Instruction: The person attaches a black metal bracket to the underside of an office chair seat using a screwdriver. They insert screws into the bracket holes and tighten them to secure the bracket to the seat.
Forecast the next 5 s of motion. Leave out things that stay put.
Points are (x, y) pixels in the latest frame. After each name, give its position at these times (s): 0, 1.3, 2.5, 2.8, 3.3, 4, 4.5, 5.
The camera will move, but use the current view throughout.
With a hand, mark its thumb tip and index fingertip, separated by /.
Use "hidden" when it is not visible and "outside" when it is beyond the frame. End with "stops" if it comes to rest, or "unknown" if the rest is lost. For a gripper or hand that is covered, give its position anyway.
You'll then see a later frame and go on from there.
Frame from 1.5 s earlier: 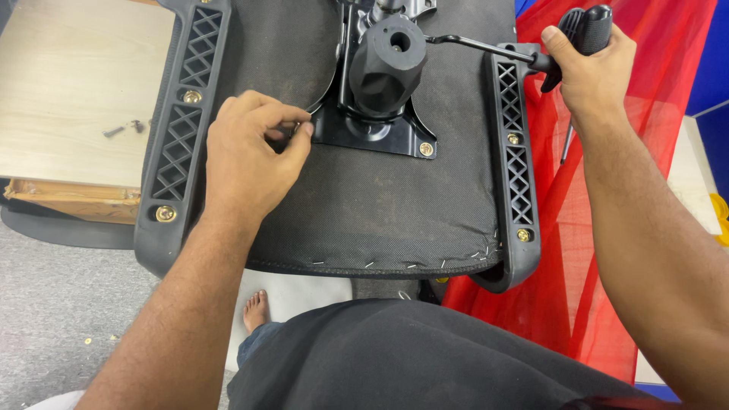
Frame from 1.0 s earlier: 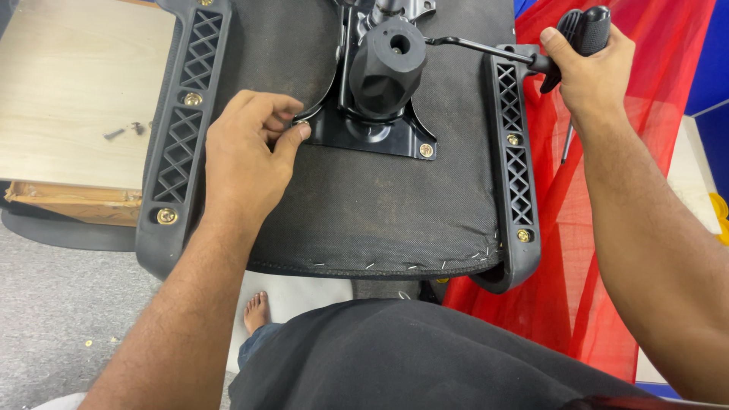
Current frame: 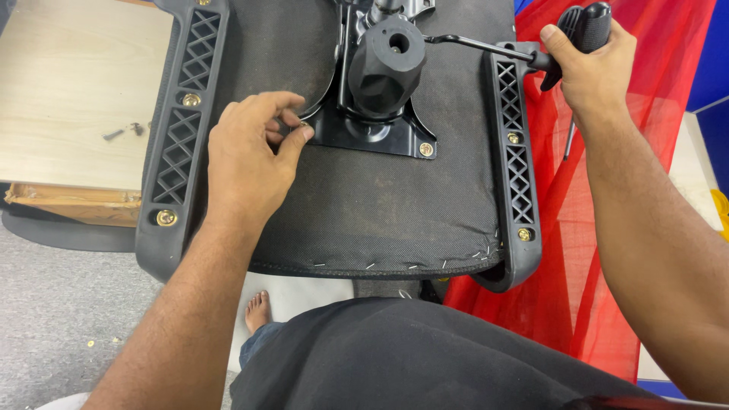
black-handled screwdriver: (588, 46) (589, 47) (589, 46) (589, 46) (589, 45) (635, 54) (369, 31) (323, 38)
black metal seat bracket with lever: (376, 80) (377, 81) (376, 81) (378, 82) (377, 81) (341, 95) stops
left hand: (305, 133)/(297, 104) (310, 132)/(306, 123) (299, 123)/(303, 114) (302, 124)/(306, 114) (301, 128)/(308, 120) (306, 133)/(301, 120) stops
right hand: (547, 35)/(561, 37) (547, 37)/(562, 37) (548, 35)/(561, 36) (549, 36)/(561, 36) (548, 37)/(560, 36) outside/(646, 9) outside outside

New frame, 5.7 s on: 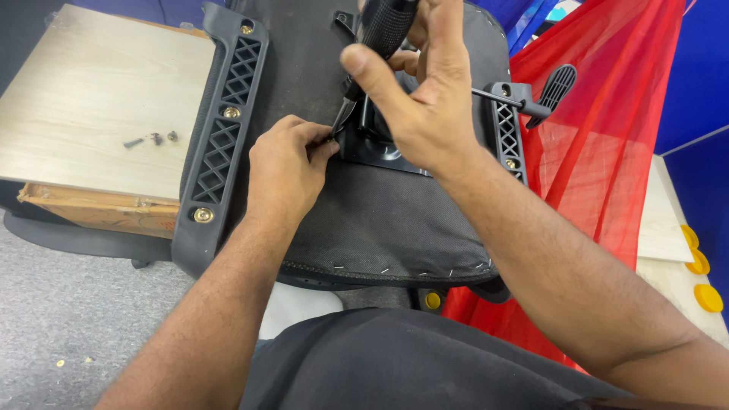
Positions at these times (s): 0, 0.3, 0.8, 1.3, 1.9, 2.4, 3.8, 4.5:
black-handled screwdriver: (370, 40) (371, 62) (376, 35) (364, 51) (356, 51) (371, 41) (504, 123) (510, 112)
black metal seat bracket with lever: (374, 120) (374, 120) (374, 120) (374, 120) (374, 120) (374, 120) (393, 103) (395, 102)
right hand: (355, 53)/outside (373, 16)/outside (353, 43)/outside (347, 44)/outside (339, 48)/outside (359, 25)/outside (472, 78)/(492, 78) (479, 64)/(494, 66)

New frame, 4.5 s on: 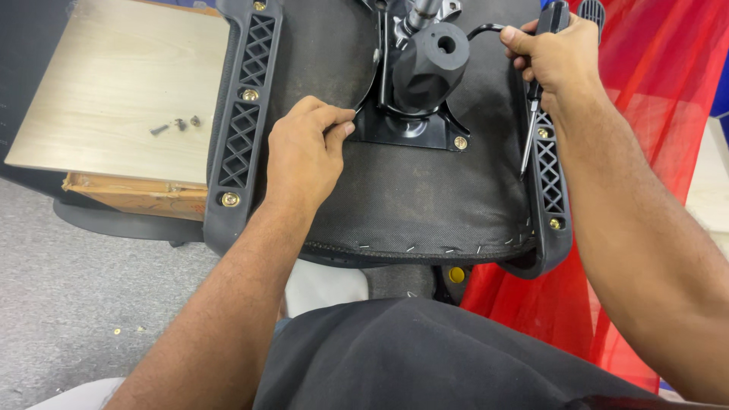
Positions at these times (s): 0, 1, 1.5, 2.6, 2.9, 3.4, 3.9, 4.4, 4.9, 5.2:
black-handled screwdriver: (538, 82) (559, 71) (413, 30) (419, 11) (420, 10) (414, 6) (405, 8) (396, 10) (367, 30) (357, 23)
left hand: (348, 124)/(351, 117) (356, 131)/(349, 125) (356, 132)/(348, 128) (359, 135)/(353, 130) (360, 135)/(351, 130) (362, 138)/(352, 130) (359, 137)/(351, 131) stops
right hand: (505, 30)/(521, 32) (582, 4)/outside outside (378, 27)/outside (378, 24)/outside (376, 21)/outside (385, 26)/outside (376, 26)/outside (343, 61)/outside (355, 50)/outside

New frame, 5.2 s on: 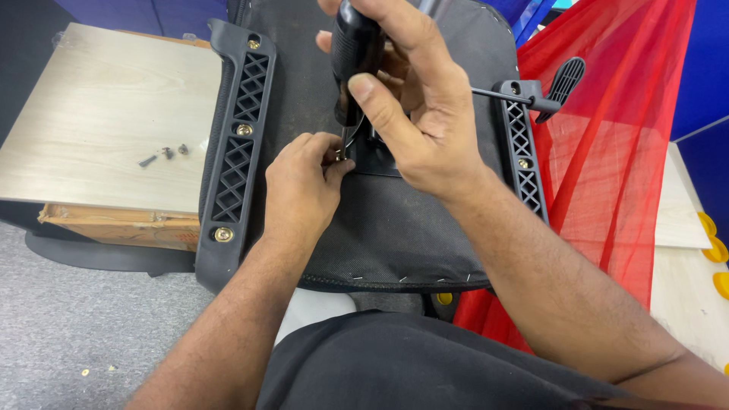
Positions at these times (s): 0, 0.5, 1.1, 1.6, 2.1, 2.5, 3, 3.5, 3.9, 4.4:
black-handled screwdriver: (351, 68) (346, 81) (361, 73) (371, 57) (384, 54) (347, 60) (276, 118) (309, 75) (293, 94) (291, 114)
left hand: (349, 161)/(340, 152) (345, 157)/(340, 150) (345, 159)/(339, 150) (347, 159)/(339, 154) (346, 157)/(338, 153) (351, 158)/(337, 156) (338, 146)/(330, 135) (342, 158)/(339, 151) (337, 163)/(328, 147) (333, 158)/(329, 148)
right hand: (349, 91)/(366, 16) (315, 110)/(333, 34) (332, 89)/(364, 17) (343, 79)/(387, 10) (356, 59)/outside (313, 79)/(329, 11) (263, 146)/(246, 82) (279, 124)/(273, 52) (274, 141)/(258, 68) (274, 152)/(258, 74)

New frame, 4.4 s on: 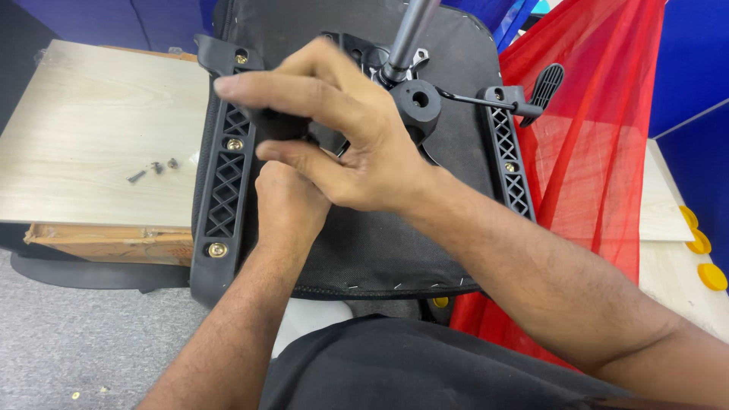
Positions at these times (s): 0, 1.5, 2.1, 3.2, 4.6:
black-handled screwdriver: (285, 123) (312, 86) (288, 109) (287, 83) (329, 70)
right hand: (269, 161)/(252, 85) (286, 132)/(285, 44) (271, 141)/(274, 66) (234, 109)/(224, 35) (300, 98)/(304, 25)

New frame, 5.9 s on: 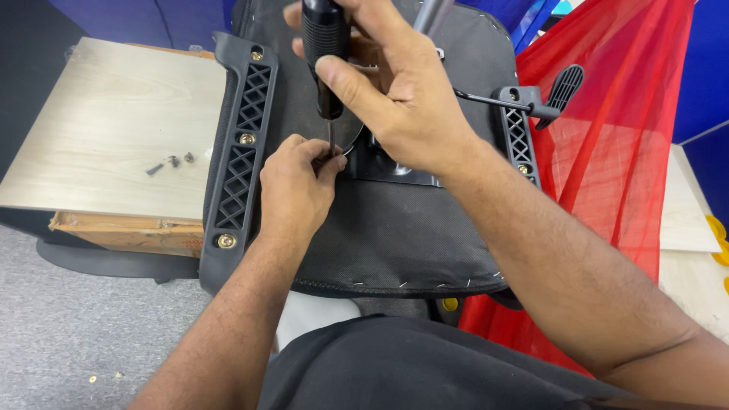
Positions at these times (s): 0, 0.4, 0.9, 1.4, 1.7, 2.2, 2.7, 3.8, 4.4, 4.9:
black-handled screwdriver: (327, 63) (324, 62) (332, 70) (541, 117) (485, 157) (469, 120) (466, 87) (473, 89) (419, 78) (364, 67)
black metal seat bracket with lever: (382, 157) (382, 157) (382, 157) (382, 157) (382, 157) (408, 115) (408, 113) (428, 110) (428, 120) (428, 120)
right hand: (302, 91)/(314, 7) (300, 94)/(315, 20) (308, 93)/(321, 21) (592, 48)/(601, 47) (448, 119)/(460, 96) (450, 57)/(420, 68) (443, 108)/(394, 99) (443, 97)/(398, 87) unknown

